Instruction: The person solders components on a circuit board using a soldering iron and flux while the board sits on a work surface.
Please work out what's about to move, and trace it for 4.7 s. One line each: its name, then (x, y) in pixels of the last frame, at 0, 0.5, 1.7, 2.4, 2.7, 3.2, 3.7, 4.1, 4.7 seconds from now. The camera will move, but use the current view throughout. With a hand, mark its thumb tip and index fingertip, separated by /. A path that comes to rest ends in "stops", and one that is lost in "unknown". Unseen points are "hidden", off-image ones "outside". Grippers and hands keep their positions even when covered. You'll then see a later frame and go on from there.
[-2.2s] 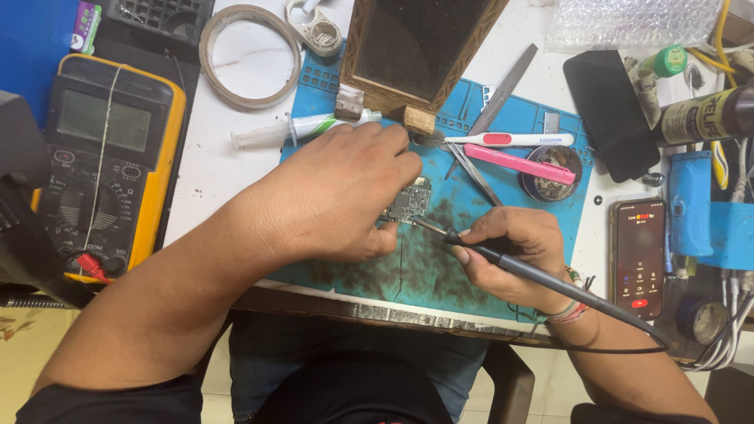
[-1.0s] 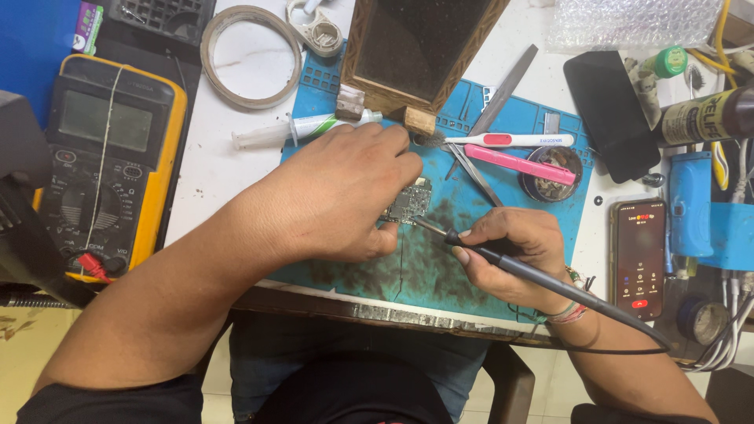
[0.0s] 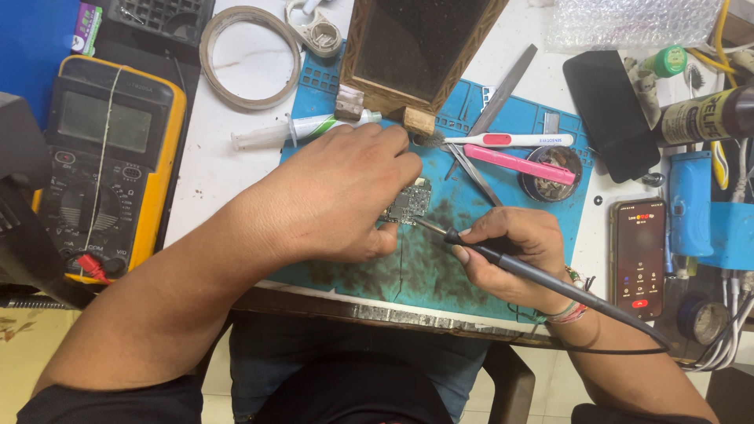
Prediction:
soldering iron with dark grey handle: (530, 272) (530, 273) (529, 271) (530, 271) (530, 273) (607, 270) (650, 263) (671, 258) (648, 246)
right hand: (461, 251)/(470, 240) (461, 251)/(469, 240) (462, 251)/(470, 240) (461, 251)/(470, 240) (461, 252)/(470, 241) (551, 222)/(563, 220) (581, 208)/(587, 219) (610, 194)/(619, 200) (579, 188)/(586, 195)

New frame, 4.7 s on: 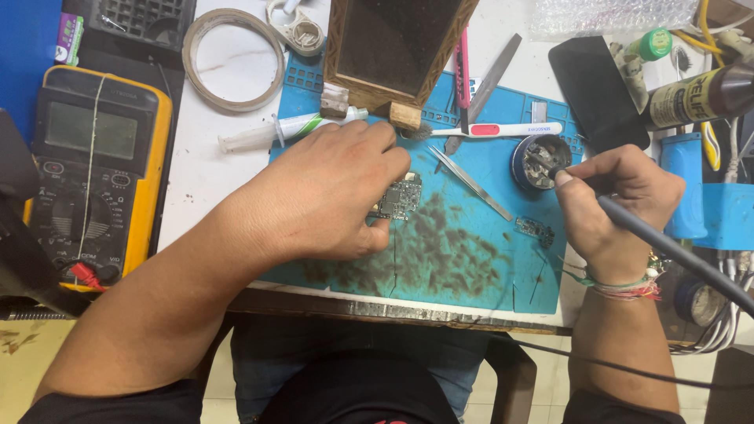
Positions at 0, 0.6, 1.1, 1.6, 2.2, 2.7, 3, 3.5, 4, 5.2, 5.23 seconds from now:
soldering iron with dark grey handle: (642, 230) (642, 232) (529, 275) (521, 268) stops
right hand: (571, 175)/(578, 181) (571, 177)/(579, 186) (467, 248)/(475, 237) (451, 247)/(459, 235) stops

